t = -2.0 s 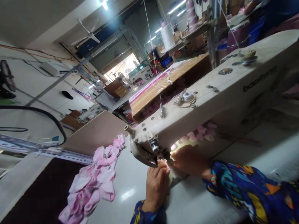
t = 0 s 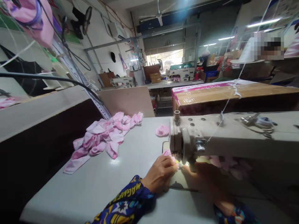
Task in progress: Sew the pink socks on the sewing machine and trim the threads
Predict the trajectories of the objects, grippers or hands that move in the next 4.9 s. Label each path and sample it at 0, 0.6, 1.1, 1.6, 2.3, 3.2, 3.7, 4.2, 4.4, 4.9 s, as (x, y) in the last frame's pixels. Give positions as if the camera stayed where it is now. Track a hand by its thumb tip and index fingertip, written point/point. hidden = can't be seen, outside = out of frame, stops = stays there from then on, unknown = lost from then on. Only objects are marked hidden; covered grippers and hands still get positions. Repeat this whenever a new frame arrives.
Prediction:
pink sock: (169, 156) (169, 156) (170, 157) (169, 157) (169, 157) (168, 157) (166, 156) (158, 162) (156, 201) outside
dark thread snips: (177, 185) (177, 185) hidden hidden hidden (182, 183) (181, 181) (182, 176) (181, 193) outside
left hand: (176, 171)/(182, 169) (169, 163)/(174, 167) (172, 170)/(178, 174) (171, 170)/(179, 173) (172, 171)/(179, 173) (174, 168)/(181, 170) (172, 170)/(176, 173) (163, 173)/(169, 168) (152, 199)/(153, 192) outside
right hand: (188, 166)/(191, 172) (183, 172)/(175, 167) (190, 179)/(174, 167) (185, 178)/(173, 169) (191, 180)/(176, 168) (192, 179)/(176, 167) (191, 178)/(177, 169) (185, 179)/(174, 171) (188, 198)/(178, 188) outside

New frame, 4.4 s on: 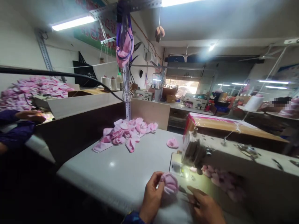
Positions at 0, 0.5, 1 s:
pink sock: (169, 184) outside outside
dark thread snips: (185, 191) outside outside
left hand: (167, 181)/(167, 178) outside outside
right hand: (190, 198)/(183, 189) outside outside

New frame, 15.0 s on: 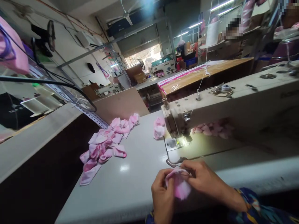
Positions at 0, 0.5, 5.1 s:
pink sock: (179, 184) (176, 175) (167, 172)
left hand: (176, 174)/(177, 174) (168, 164)/(172, 170) (165, 172)/(167, 172)
right hand: (180, 173)/(181, 178) (181, 171)/(183, 177) (186, 169)/(180, 172)

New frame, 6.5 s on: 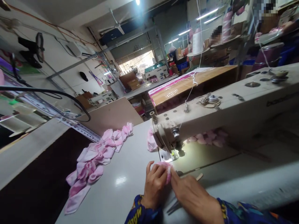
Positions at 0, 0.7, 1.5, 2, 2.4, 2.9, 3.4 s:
pink sock: (165, 170) (166, 165) (167, 166) (168, 166) (167, 162) (169, 158) (171, 158)
metal tweezers: (174, 208) (174, 208) (177, 160) (179, 159) (178, 155) (180, 153) (186, 151)
left hand: (168, 171)/(172, 173) (170, 165)/(173, 168) (173, 166)/(174, 168) (172, 167)/(175, 169) (172, 165)/(176, 164) (173, 160)/(176, 161) (174, 161)/(177, 161)

